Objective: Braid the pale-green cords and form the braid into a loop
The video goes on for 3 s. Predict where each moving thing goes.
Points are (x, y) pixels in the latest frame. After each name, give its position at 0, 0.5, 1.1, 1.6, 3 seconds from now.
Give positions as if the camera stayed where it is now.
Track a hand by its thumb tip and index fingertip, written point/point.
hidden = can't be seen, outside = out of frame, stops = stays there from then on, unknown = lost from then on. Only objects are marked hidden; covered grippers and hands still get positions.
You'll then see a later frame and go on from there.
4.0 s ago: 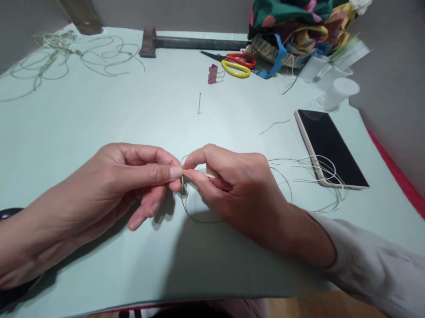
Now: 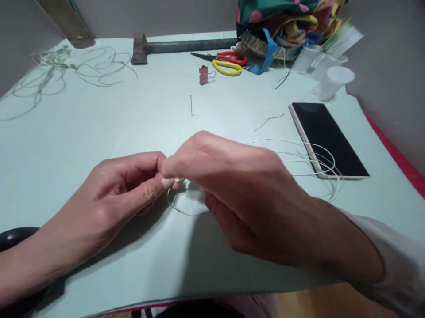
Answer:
pale-green cord bundle with braided end: (182, 180) (197, 183) (189, 183) (197, 183) (182, 181)
right hand: (210, 179)/(161, 184) (184, 184)/(186, 190) (188, 184)/(180, 194) (194, 181)/(198, 195) (186, 174)/(184, 186)

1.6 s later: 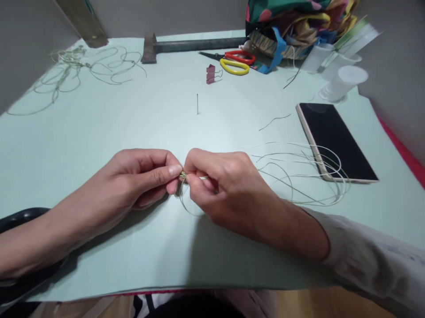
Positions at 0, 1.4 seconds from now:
pale-green cord bundle with braided end: (201, 178) (186, 175)
left hand: (184, 167)/(178, 185) (190, 160)/(181, 166)
right hand: (197, 176)/(201, 189) (190, 169)/(188, 180)

